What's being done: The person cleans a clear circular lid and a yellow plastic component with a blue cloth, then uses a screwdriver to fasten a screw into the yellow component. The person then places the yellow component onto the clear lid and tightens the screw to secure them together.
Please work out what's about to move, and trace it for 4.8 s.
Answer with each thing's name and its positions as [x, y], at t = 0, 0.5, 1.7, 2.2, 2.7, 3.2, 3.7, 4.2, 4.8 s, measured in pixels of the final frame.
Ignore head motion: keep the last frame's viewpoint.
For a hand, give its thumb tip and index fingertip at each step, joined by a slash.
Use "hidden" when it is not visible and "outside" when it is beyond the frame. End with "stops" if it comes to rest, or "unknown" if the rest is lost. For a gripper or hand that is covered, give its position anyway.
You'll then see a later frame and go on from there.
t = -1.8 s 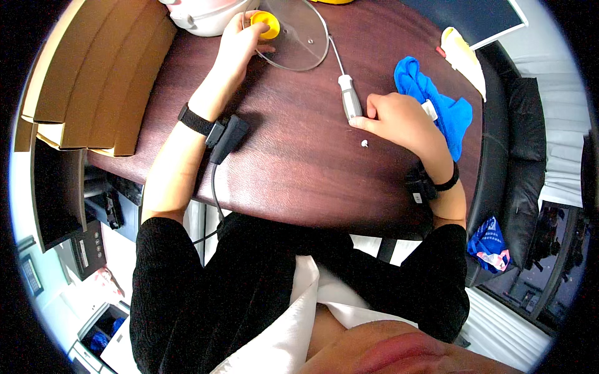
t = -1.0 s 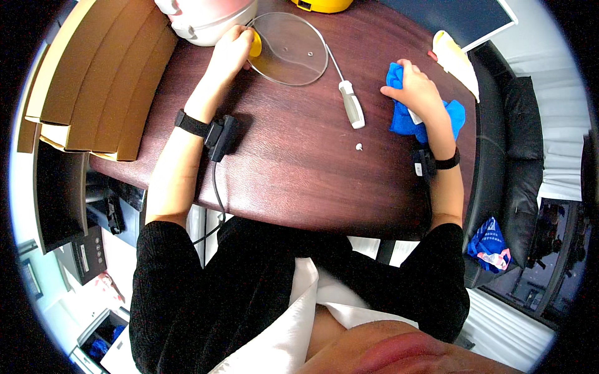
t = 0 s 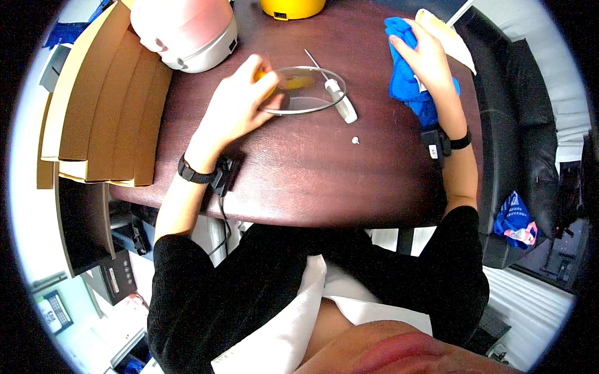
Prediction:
clear round glass lid: [301, 90] [288, 100] [285, 97] [281, 95] [290, 69] [346, 10] [349, 3] [358, 4] outside
yellow plastic lid knob: [266, 84] hidden [223, 95] stops
blue cloth: [410, 77] [388, 97] [399, 99] [412, 100] [401, 90] [375, 59] [396, 56] [419, 76] [423, 75]
left hand: [278, 97]/[276, 82] [257, 133]/[267, 97] [266, 101]/[254, 56] [278, 77]/[265, 67] [288, 38]/[292, 32] outside outside outside outside
right hand: [393, 38]/[400, 23] [353, 74]/[351, 55] [375, 88]/[385, 66] [374, 91]/[388, 72] [385, 73]/[400, 58] [351, 62]/[363, 27] [371, 54]/[386, 23] [397, 32]/[415, 7] [411, 35]/[422, 14]

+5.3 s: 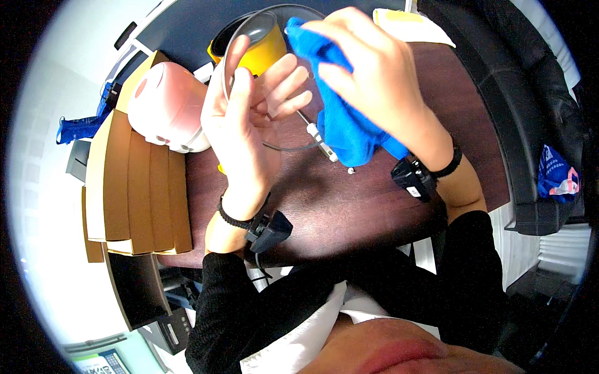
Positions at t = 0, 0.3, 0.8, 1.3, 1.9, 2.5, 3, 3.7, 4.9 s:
clear round glass lid: [285, 77] [278, 79] [290, 82] [209, 68] [319, 42] [297, 81] [233, 72] [294, 81] [277, 82]
blue cloth: [344, 108] [343, 99] [350, 101] [301, 130] [302, 119] [352, 102] [330, 133] [335, 124] [340, 115]
left hand: [239, 65]/[247, 42] [224, 74]/[236, 46] [240, 72]/[250, 45] [127, 112]/[139, 66] [241, 62]/[277, 39] [231, 66]/[268, 44] [141, 102]/[177, 49] [221, 82]/[263, 49] [195, 90]/[240, 54]
right hand: [318, 60]/[311, 34] [325, 94]/[323, 63] [326, 49]/[322, 20] [292, 139]/[297, 108] [303, 120]/[280, 72] [351, 32]/[350, 9] [308, 108]/[314, 81] [325, 92]/[329, 50] [322, 79]/[321, 34]

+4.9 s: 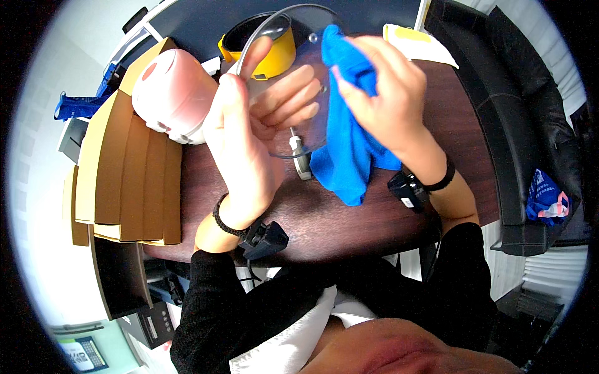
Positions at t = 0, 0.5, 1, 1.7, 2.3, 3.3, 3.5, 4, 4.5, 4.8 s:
clear round glass lid: [298, 80] [312, 84] [334, 63] [286, 61] [271, 63] [283, 72] [293, 75] [280, 65] [342, 88] [356, 99]
blue cloth: [350, 120] [358, 113] [306, 139] [306, 143] [368, 125] [353, 131] [343, 133] [382, 104] [360, 141] [354, 150]
left hand: [220, 74]/[263, 49] [238, 79]/[279, 50] [228, 88]/[307, 54] [206, 66]/[229, 40] [184, 73]/[210, 39] [207, 67]/[236, 39] [236, 64]/[250, 40] [196, 43]/[230, 24] [256, 51]/[274, 55] [262, 50]/[280, 59]
right hand: [337, 85]/[344, 42] [351, 66]/[366, 28] [315, 132]/[307, 115] [310, 158]/[292, 142] [348, 90]/[344, 54] [331, 108]/[325, 68] [325, 115]/[316, 76] [385, 31]/[375, 26] [349, 75]/[323, 63] [339, 104]/[316, 93]

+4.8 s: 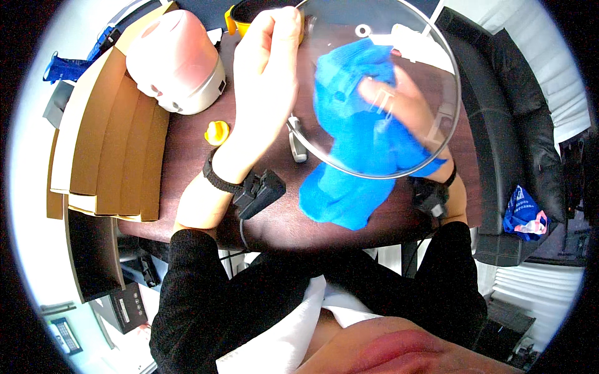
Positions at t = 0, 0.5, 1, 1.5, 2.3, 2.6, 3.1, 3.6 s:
clear round glass lid: [372, 84] [371, 91] [362, 76] [356, 78] [282, 104] [291, 86] [323, 107] [322, 110]
blue cloth: [358, 136] [352, 148] [393, 145] [351, 153] [400, 104] [397, 99] [398, 107] [398, 107]
left hand: [285, 18]/[299, 32] [289, 19]/[300, 32] [282, 17]/[294, 37] [303, 19]/[304, 36] outside [237, 21]/[240, 41] [295, 64]/[295, 78] [305, 81]/[295, 78]
right hand: [361, 84]/[334, 71] [334, 92]/[312, 81] [403, 67]/[370, 61] [321, 108]/[311, 100] [455, 15]/[451, 15] [429, 46]/[437, 37] [384, 201]/[384, 181] [362, 178]/[368, 175]

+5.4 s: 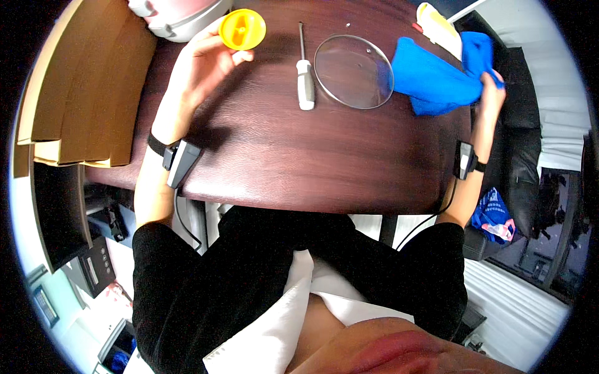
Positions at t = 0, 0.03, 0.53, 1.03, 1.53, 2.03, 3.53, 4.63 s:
yellow plastic lid knob: [242, 30] [244, 31] [259, 42] [261, 58] [262, 62] [258, 62] [279, 95] [267, 84]
blue cloth: [443, 77] [453, 81] [478, 110] [390, 128] [382, 127] [382, 127] [344, 110] [352, 113]
left hand: [221, 34]/[241, 16] [222, 35]/[242, 18] [237, 40]/[261, 27] [239, 51]/[256, 44] [237, 53]/[256, 46] [242, 56]/[258, 47] [283, 66]/[298, 66] [263, 64]/[284, 68]
right hand: [481, 72]/[483, 67] [492, 78]/[493, 73] [517, 101]/[507, 93] [358, 117]/[373, 93] [473, 131]/[478, 133] [463, 135]/[465, 139] [309, 106]/[301, 74] [315, 103]/[309, 73]

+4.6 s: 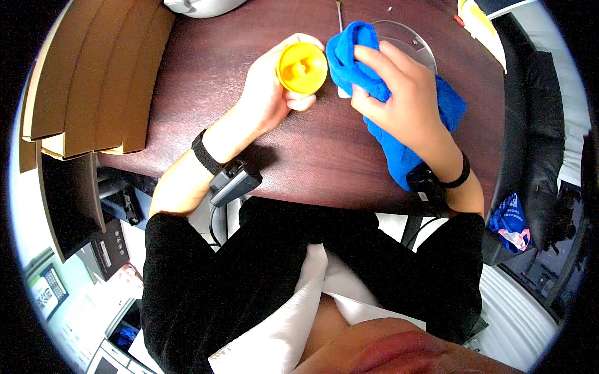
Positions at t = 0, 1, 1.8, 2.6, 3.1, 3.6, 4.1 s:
yellow plastic lid knob: [301, 68] [305, 81] [322, 97] [314, 86] stops
blue cloth: [393, 108] [396, 113] [399, 125] [383, 128] stops
grey and white screwdriver: [340, 19] [340, 19] [340, 19] [340, 19] [343, 45] [429, 124] [404, 148]
left hand: [296, 46]/[320, 51] [314, 54]/[323, 50] [327, 69]/[331, 72] [325, 58]/[345, 71] [325, 65]/[344, 76] stops
right hand: [354, 94]/[350, 60] [327, 109]/[332, 67] [332, 92]/[345, 75] [364, 48]/[370, 50] [345, 57]/[362, 58] [445, 142]/[441, 120] [416, 165]/[417, 148]

